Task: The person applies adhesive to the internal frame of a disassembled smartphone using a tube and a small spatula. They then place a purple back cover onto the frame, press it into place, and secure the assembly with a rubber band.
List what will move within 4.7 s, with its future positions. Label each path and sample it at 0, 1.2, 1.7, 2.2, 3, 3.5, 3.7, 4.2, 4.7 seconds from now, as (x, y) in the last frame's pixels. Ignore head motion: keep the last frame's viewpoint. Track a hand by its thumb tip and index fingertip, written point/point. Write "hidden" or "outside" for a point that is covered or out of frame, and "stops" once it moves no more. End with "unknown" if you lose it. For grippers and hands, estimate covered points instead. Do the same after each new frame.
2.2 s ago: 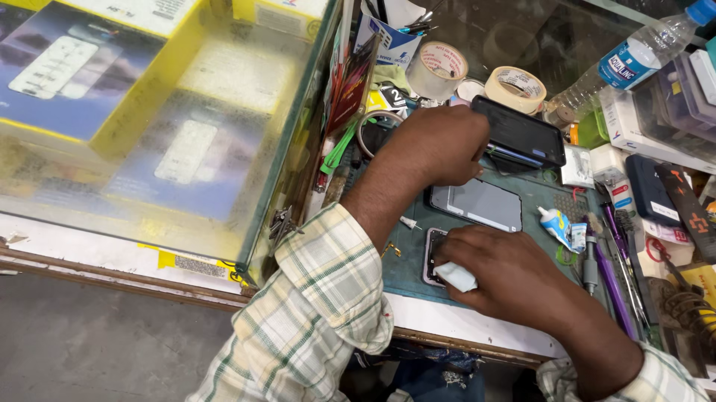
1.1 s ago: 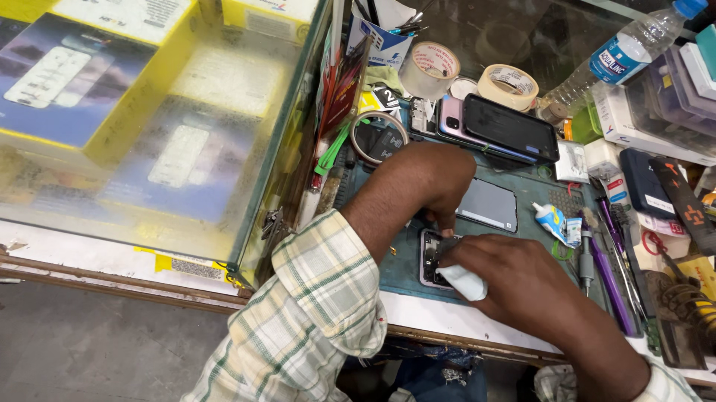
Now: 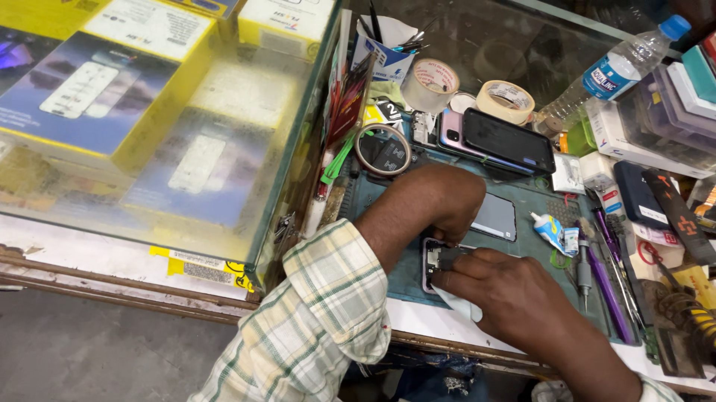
pale blue cleaning cloth: (459, 304) (514, 110) (397, 103) stops
cream masking tape roll: (506, 102) (506, 102) (506, 102) (509, 101) (548, 122) (553, 108) (545, 108) (531, 116) (509, 120)
left hand: (441, 242)/(443, 234) (483, 249)/(472, 231) (485, 242)/(479, 224) (481, 241)/(473, 225) (526, 117)/(531, 91) (541, 152)/(537, 121) (542, 163)/(540, 130) (535, 162)/(523, 134) (534, 133)/(522, 135)
right hand: (485, 304)/(434, 276) (468, 94)/(484, 75) (451, 49)/(457, 43) (524, 117)/(509, 107) (582, 128)/(559, 121) (582, 143)/(590, 119) (571, 142)/(577, 130) (561, 186)/(575, 184) (564, 166)/(582, 166)

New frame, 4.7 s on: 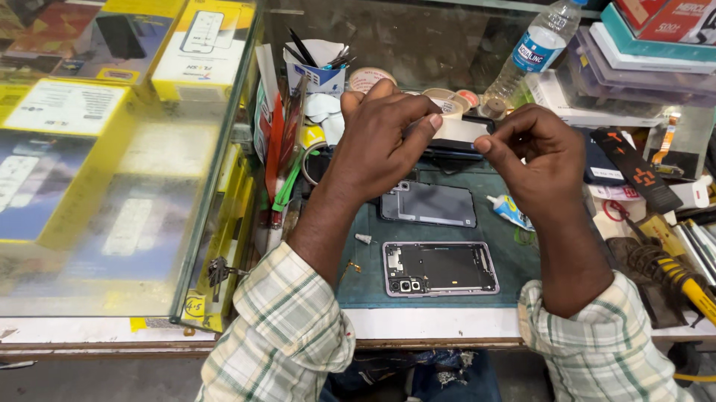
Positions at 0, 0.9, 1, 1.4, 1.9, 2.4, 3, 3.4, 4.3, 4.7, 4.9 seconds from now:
cream masking tape roll: (412, 114) (374, 89) (377, 86) (438, 61) (465, 85) (453, 94) stops
strip of masking tape: (461, 132) (481, 146) (503, 133) (527, 111) (533, 113) (490, 152) (416, 281) (409, 282) stops
left hand: (436, 121)/(432, 123) (386, 81)/(387, 87) (389, 83)/(389, 89) (448, 78)/(442, 61) (484, 95)/(471, 87) (500, 165)/(465, 152) (405, 278)/(391, 275) (398, 277)/(386, 273) (400, 287)/(384, 274) (397, 283)/(387, 272) (394, 282)/(387, 272)
right hand: (479, 143)/(496, 139) (491, 143)/(506, 150) (513, 125)/(527, 129) (539, 108)/(554, 119) (545, 101)/(554, 117) (499, 140)/(519, 155) (434, 279)/(451, 286) (426, 283)/(447, 289) (427, 308)/(421, 288) (427, 312)/(422, 291) (427, 316)/(421, 289)

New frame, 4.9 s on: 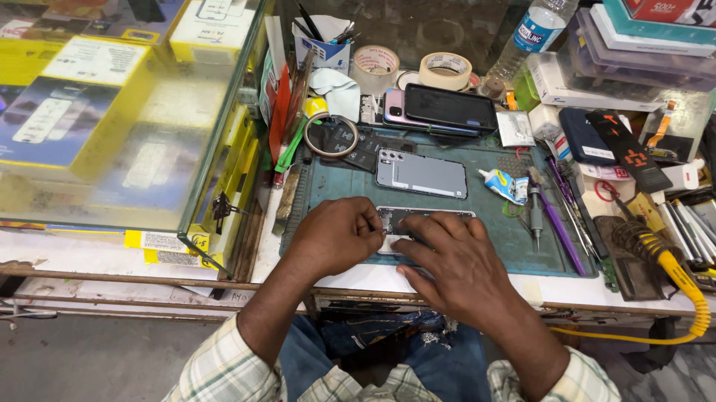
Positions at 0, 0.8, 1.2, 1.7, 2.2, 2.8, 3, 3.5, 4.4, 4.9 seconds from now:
left hand: (376, 241)/(371, 232) (368, 239)/(373, 228) (366, 240)/(371, 229) (368, 248)/(381, 239) (372, 256)/(381, 249) (373, 258)/(379, 247) (375, 259)/(383, 244) (408, 293)/(402, 243) (406, 287)/(399, 245) (433, 317)/(444, 285)
right hand: (403, 270)/(399, 246) (392, 279)/(388, 245) (390, 284)/(386, 247) (410, 279)/(407, 247) (405, 284)/(405, 249) (547, 225)/(547, 212) (579, 218)/(581, 209) (574, 207)/(575, 200) (535, 258)/(530, 253) (452, 330)/(451, 325)

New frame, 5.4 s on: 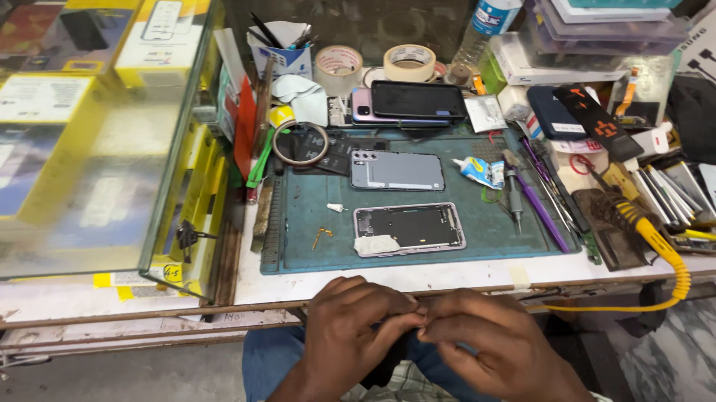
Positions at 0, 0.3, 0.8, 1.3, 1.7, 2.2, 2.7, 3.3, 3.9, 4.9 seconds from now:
blue and white glue tube: (480, 171) (480, 171) (480, 171) (480, 171) (480, 171) (478, 167) (351, 255) (294, 229) (328, 252) (333, 264)
small white glue cap: (335, 207) (335, 207) (335, 207) (335, 207) (335, 207) (335, 207) (335, 207) (361, 217) (388, 228) (366, 250)
left hand: (418, 319)/(408, 314) (368, 274)/(370, 271) (360, 255)/(358, 253) (366, 262)/(360, 243) (365, 260)/(359, 238) (360, 263)/(358, 252) (374, 294)/(342, 226) (308, 231)/(301, 218) (338, 255)/(330, 243) (346, 268)/(339, 254)
right hand: (435, 342)/(429, 331) (462, 376)/(467, 375) (517, 363)/(529, 359) (500, 268)/(498, 252) (496, 226)/(500, 216) (477, 184)/(475, 150) (354, 262)/(356, 227) (340, 205)/(340, 197) (399, 226)/(400, 218) (377, 253)/(381, 252)

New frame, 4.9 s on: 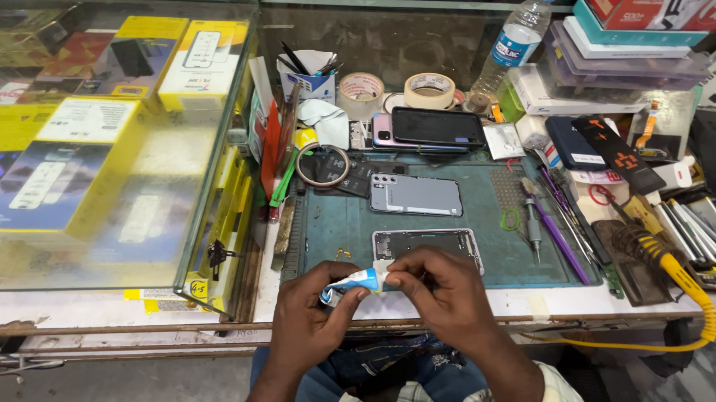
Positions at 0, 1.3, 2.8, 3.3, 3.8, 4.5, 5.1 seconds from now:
blue and white glue tube: (351, 285) (550, 169) hidden hidden hidden hidden (548, 173)
small white glue cap: (384, 271) (577, 183) hidden hidden hidden hidden (557, 200)
left hand: (364, 289)/(358, 275) (372, 290)/(364, 259) (367, 292)/(360, 273) (358, 277)/(355, 275) (340, 298)/(340, 296) (189, 352)/(174, 337) (408, 281)/(397, 256)
right hand: (395, 276)/(398, 274) (564, 185)/(580, 178) (471, 213)/(478, 215) (475, 219)/(484, 223) (476, 217)/(482, 219) (472, 221)/(480, 225) (490, 228)/(498, 234)

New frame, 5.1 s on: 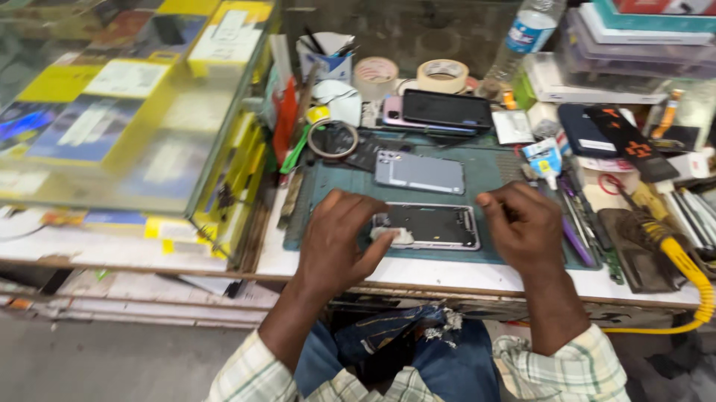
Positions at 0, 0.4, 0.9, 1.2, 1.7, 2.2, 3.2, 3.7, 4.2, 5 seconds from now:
small white packet: (512, 127) (512, 127) (512, 127) (512, 127) (507, 119) (532, 109) (518, 103) (502, 116) (498, 115) hidden
left hand: (394, 233)/(384, 209) (385, 230)/(378, 215) (383, 230)/(376, 215) (382, 231)/(376, 215) (381, 233)/(372, 219) (382, 234)/(374, 219) (382, 236)/(375, 219) (381, 235)/(372, 219) (380, 234)/(371, 220) (365, 228)/(358, 222)
right hand: (479, 196)/(487, 203) (467, 206)/(480, 215) (473, 223)/(487, 234) (509, 171)/(519, 172) (494, 141)/(524, 125) (526, 120)/(545, 119) (515, 117)/(529, 112) (492, 128)/(513, 122) (499, 118)/(511, 124) (383, 52)/(380, 41)

